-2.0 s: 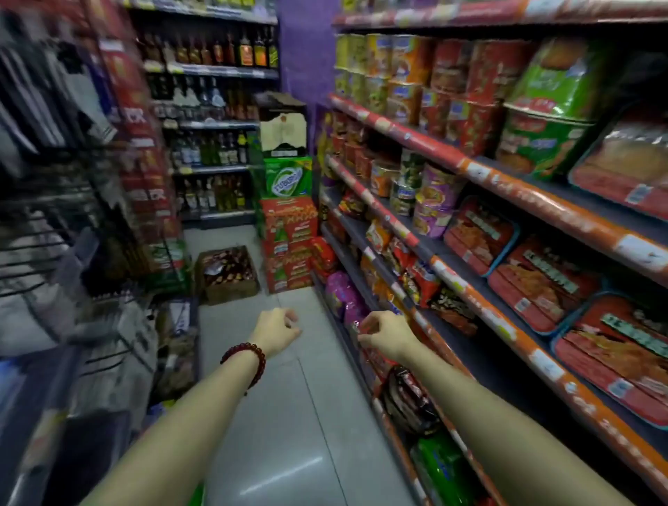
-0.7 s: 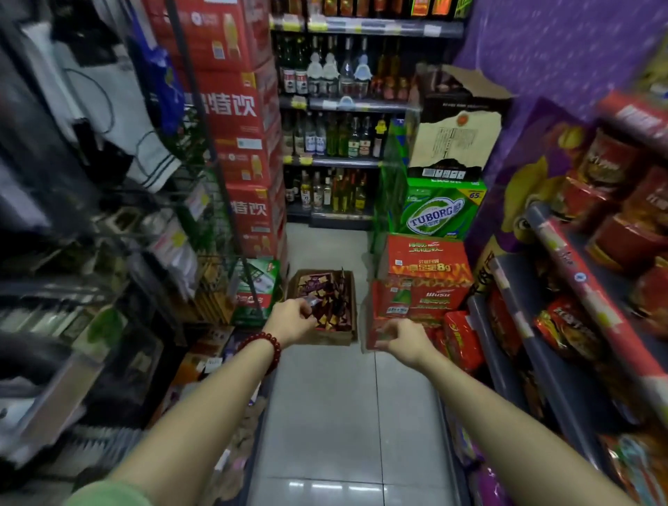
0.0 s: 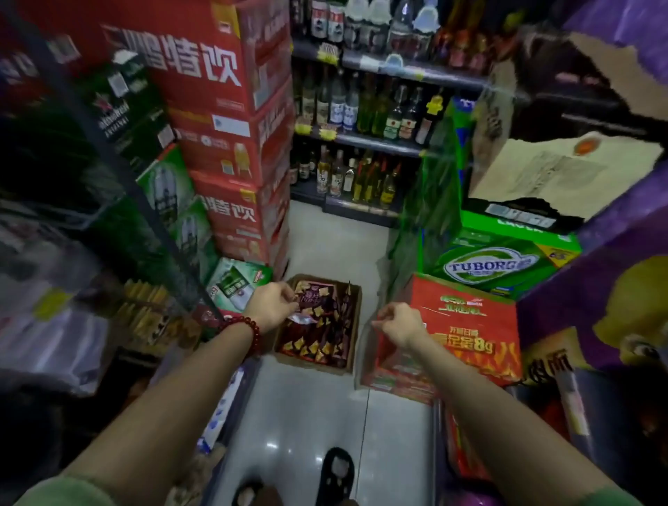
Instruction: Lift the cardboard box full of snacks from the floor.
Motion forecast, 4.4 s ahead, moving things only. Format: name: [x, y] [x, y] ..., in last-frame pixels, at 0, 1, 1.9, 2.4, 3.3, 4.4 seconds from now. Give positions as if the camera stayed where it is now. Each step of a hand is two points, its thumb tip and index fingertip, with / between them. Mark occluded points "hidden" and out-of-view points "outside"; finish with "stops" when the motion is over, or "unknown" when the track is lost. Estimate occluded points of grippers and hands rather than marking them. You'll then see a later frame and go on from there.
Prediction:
open cardboard box: [318, 323] [318, 323] [319, 325] [321, 332] [329, 313] [435, 363]
black and pink biscuit bag: [312, 300] [312, 300] [312, 300] [308, 309] [312, 264] [444, 296]
black and pink biscuit bag: hidden [335, 306] [335, 306] [336, 309] [360, 269] [546, 352]
black and pink biscuit bag: hidden [344, 300] [344, 300] [344, 302] [374, 260] [590, 350]
black and red biscuit bag: hidden [295, 339] [295, 339] [296, 345] [286, 327] [347, 363]
left hand: [296, 305]/[292, 301] [297, 321]/[292, 316] [285, 323]/[287, 319] [283, 328]/[287, 323] [264, 298]/[263, 303] [345, 289]/[352, 294]
right hand: [374, 323]/[382, 321] [340, 332]/[352, 328] [349, 334]/[350, 333] [354, 338]/[354, 337] [392, 321]/[390, 324] [559, 487]/[542, 480]

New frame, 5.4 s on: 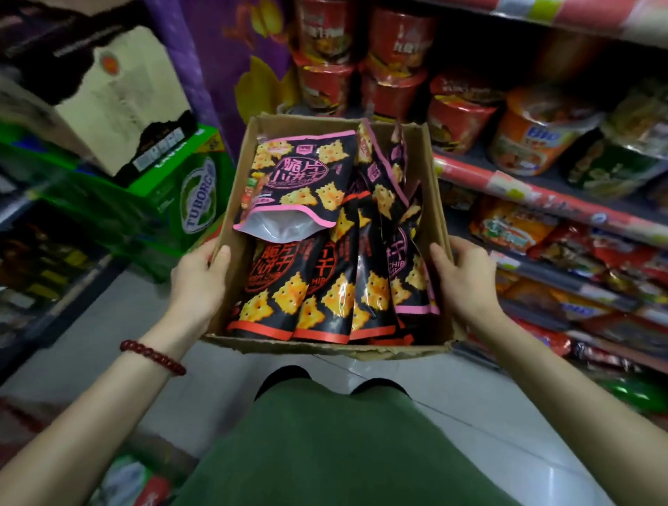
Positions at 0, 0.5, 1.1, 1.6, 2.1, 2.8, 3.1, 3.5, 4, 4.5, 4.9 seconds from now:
open cardboard box: [334, 238] [350, 263] [462, 342] [535, 347] [603, 422] outside outside outside outside outside outside
black and pink biscuit bag: [300, 184] [325, 197] [454, 254] [557, 261] outside outside outside outside outside outside outside
black and pink biscuit bag: [378, 172] [415, 214] [564, 307] outside outside outside outside outside outside hidden hidden
black and pink biscuit bag: [398, 157] [440, 201] [609, 304] outside outside outside outside outside hidden hidden hidden
black and red biscuit bag: [273, 286] [265, 296] [361, 342] [428, 313] [492, 344] outside outside outside outside outside outside
left hand: [225, 246]/[235, 248] [236, 239]/[252, 237] [344, 273]/[361, 267] [436, 248]/[450, 256] [526, 286]/[535, 299] outside outside outside outside outside outside
right hand: [436, 243]/[426, 247] [453, 317]/[442, 312] [576, 439]/[563, 426] [632, 483]/[624, 471] outside outside outside outside outside unknown

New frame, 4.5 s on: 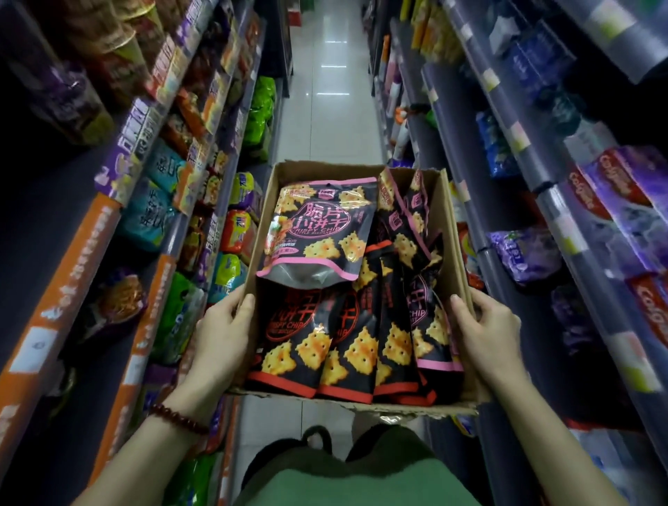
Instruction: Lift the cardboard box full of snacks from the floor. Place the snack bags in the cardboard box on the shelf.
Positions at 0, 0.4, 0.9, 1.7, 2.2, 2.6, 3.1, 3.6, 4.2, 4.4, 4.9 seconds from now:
open cardboard box: [355, 287] [359, 192] [343, 167] [332, 238] [329, 252] stops
black and pink biscuit bag: [318, 231] [327, 151] [321, 138] [319, 220] [317, 235] stops
black and pink biscuit bag: [398, 222] [388, 147] [368, 139] [347, 218] [343, 232] stops
black and pink biscuit bag: [417, 206] [402, 126] [377, 122] [351, 209] [347, 223] stops
black and red biscuit bag: [292, 340] [316, 221] [309, 185] [313, 251] [312, 264] stops
left hand: [249, 293]/[256, 278] [278, 197]/[277, 192] [283, 167]/[286, 166] [299, 240]/[301, 240] [299, 255]/[301, 250] [300, 255]/[300, 252] [303, 233]/[302, 231] [316, 242]/[309, 232] [324, 245]/[305, 230] stops
right hand: [456, 295]/[448, 296] [435, 190]/[430, 191] [399, 171]/[395, 175] [362, 240]/[362, 239] [358, 253]/[356, 251] [356, 252]/[357, 251] [345, 236]/[348, 230] [341, 241]/[344, 234] [347, 238]/[345, 236] [346, 237]/[345, 236] [340, 239]/[342, 232]

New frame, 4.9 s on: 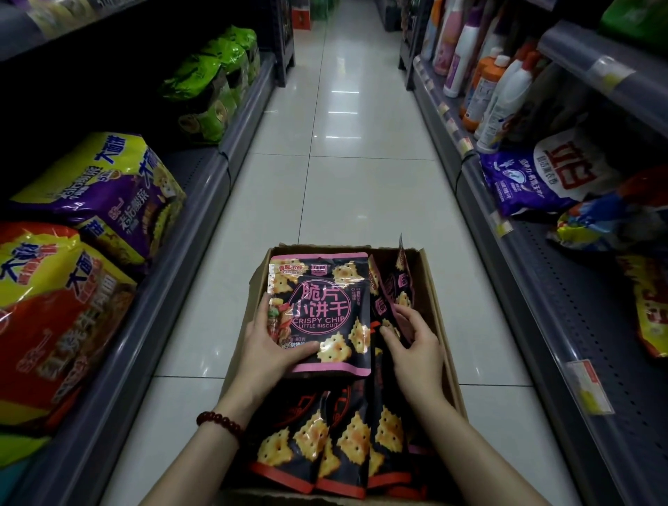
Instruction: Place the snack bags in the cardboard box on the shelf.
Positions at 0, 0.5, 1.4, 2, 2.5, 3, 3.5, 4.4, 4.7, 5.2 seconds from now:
black and pink biscuit bag: [319, 312] [312, 298] hidden hidden hidden hidden hidden hidden hidden hidden
black and pink biscuit bag: [382, 305] [402, 284] hidden hidden hidden hidden hidden hidden hidden hidden
left hand: [330, 346]/[275, 289] [314, 344]/[271, 293] unknown
right hand: [383, 327]/[389, 305] [418, 289]/[415, 269] unknown

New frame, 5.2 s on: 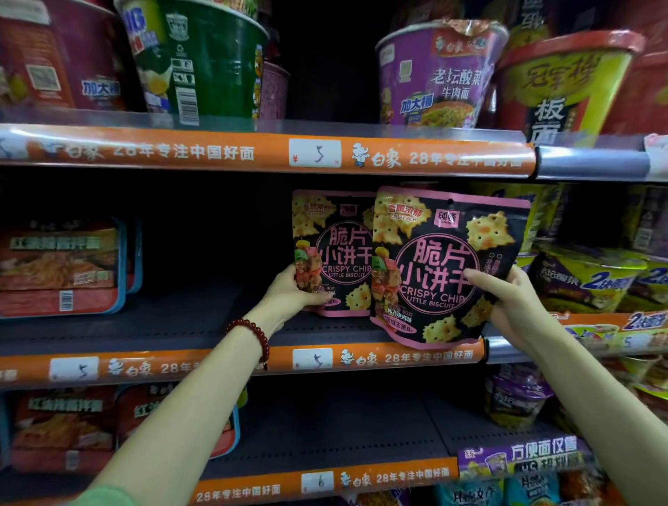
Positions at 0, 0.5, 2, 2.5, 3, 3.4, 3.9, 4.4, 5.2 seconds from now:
black and pink biscuit bag: [441, 268] [439, 270] [358, 260] [355, 259] [359, 260] [359, 260] hidden hidden hidden
left hand: [335, 299]/[317, 269] [310, 298]/[296, 273] [240, 365]/[237, 332] [237, 365]/[237, 330] [324, 342]/[321, 318] [535, 431]/[525, 409] outside outside outside
right hand: [468, 276]/[458, 250] [466, 281]/[453, 261] [374, 304]/[378, 274] [373, 302]/[379, 278] [431, 312]/[436, 296] [585, 432]/[589, 422] outside outside outside

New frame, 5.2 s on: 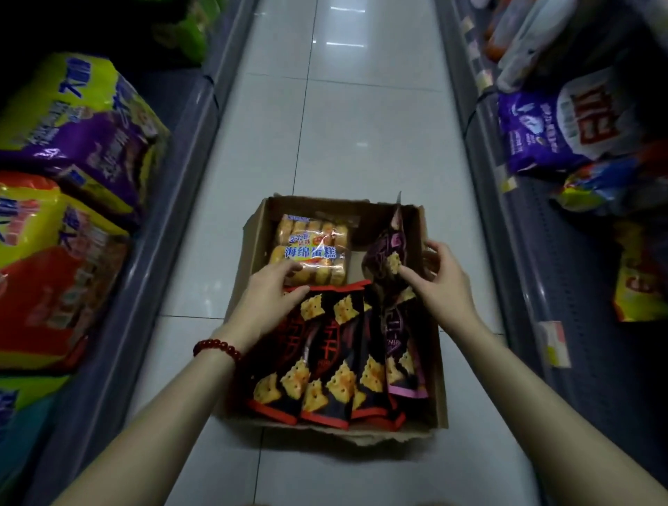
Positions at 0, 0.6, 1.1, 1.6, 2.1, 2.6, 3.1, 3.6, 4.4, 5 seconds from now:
black and pink biscuit bag: [388, 254] [382, 252] [392, 238] [404, 243] [422, 267] [421, 261] [458, 171] hidden hidden hidden
black and red biscuit bag: [287, 358] [292, 356] [302, 356] [309, 362] [315, 366] [315, 373] [262, 288] hidden hidden hidden
left hand: [310, 286]/[304, 262] [312, 316]/[272, 280] [324, 319]/[277, 297] [329, 322]/[290, 291] [332, 333]/[289, 315] [319, 331]/[294, 306] [263, 266]/[246, 259] unknown
right hand: [395, 267]/[419, 241] [382, 273]/[394, 250] [414, 250]/[414, 238] [447, 253]/[441, 241] [477, 256]/[469, 251] [417, 290]/[439, 267] [479, 201]/[484, 180] unknown

